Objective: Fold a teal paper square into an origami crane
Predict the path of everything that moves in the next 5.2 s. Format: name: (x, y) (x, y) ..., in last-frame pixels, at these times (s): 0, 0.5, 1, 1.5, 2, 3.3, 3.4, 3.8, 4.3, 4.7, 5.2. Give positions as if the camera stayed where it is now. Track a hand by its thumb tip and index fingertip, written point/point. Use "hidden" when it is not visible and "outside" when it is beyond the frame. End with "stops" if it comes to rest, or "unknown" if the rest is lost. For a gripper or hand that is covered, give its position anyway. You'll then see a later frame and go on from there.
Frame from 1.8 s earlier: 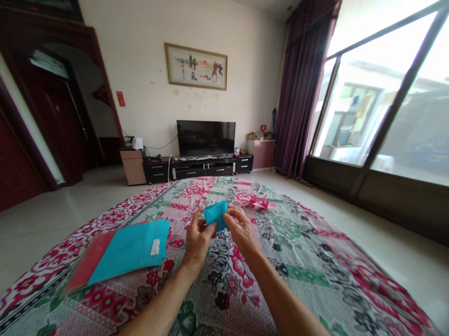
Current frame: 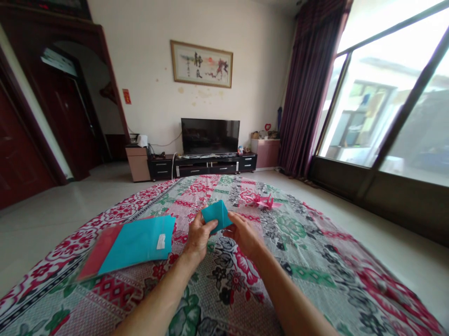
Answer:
folded teal origami paper: (217, 216) (218, 215) (217, 216) (222, 216) (224, 217) (226, 217) (226, 218) (233, 224) stops
left hand: (219, 219)/(213, 207) (218, 219)/(211, 207) (217, 219)/(209, 206) (217, 218)/(216, 214) (212, 214)/(212, 209) (218, 221)/(220, 219) (217, 224)/(221, 222) (218, 229)/(228, 228) (227, 236)/(232, 236) (228, 237)/(238, 227) (224, 232)/(237, 212)
right hand: (229, 214)/(223, 215) (221, 221)/(221, 214) (220, 223)/(220, 217) (225, 222)/(225, 216) (229, 216)/(228, 219) (232, 218)/(229, 218) (233, 218)/(231, 218) (238, 220)/(237, 222) stops

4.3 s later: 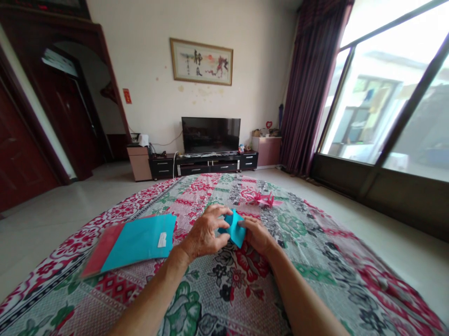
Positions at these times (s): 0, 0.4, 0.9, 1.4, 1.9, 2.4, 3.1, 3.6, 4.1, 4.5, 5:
folded teal origami paper: (234, 228) (234, 228) (233, 226) (231, 223) (231, 217) (227, 215) (225, 220) (224, 222) (224, 223) (225, 226) (228, 233)
left hand: (226, 234)/(232, 234) (227, 235)/(238, 225) (224, 230)/(236, 211) (222, 224)/(233, 206) (230, 223)/(226, 206) (225, 223)/(225, 222) (217, 221)/(220, 219) (218, 213)/(217, 224) (219, 213)/(217, 222) (216, 214)/(219, 214) (218, 223)/(226, 220)
right hand: (239, 222)/(236, 223) (238, 222)/(236, 223) (238, 220)/(234, 220) (236, 218)/(232, 217) (237, 214)/(232, 214) (232, 213)/(228, 213) (229, 219)/(224, 218) (228, 219)/(224, 219) (228, 219)/(225, 220) (230, 220)/(227, 221) (234, 226)/(233, 226)

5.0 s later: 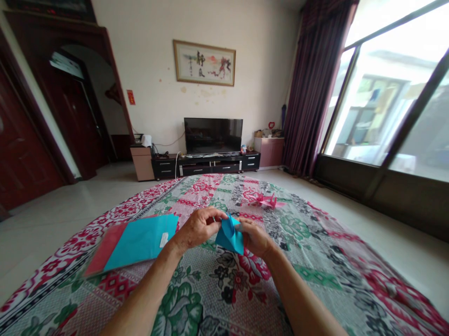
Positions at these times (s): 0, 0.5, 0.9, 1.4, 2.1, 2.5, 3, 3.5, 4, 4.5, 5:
folded teal origami paper: (230, 234) (232, 238) (230, 239) (229, 229) (227, 226) (229, 223) (231, 218) (229, 217) (228, 214) (227, 219) (228, 219)
left hand: (220, 224)/(229, 221) (222, 231)/(226, 231) (220, 233)/(224, 236) (221, 225)/(226, 215) (222, 218)/(218, 211) (222, 214)/(223, 213) (226, 217)/(224, 207) (221, 216)/(217, 204) (221, 217)/(221, 209) (219, 217)/(218, 213) (217, 217)/(220, 216)
right hand: (236, 228)/(235, 227) (236, 231)/(235, 231) (234, 232)/(232, 233) (232, 224)/(231, 227) (231, 221)/(227, 223) (233, 219)/(229, 219) (236, 216)/(234, 215) (235, 214)/(232, 213) (234, 216)/(231, 214) stops

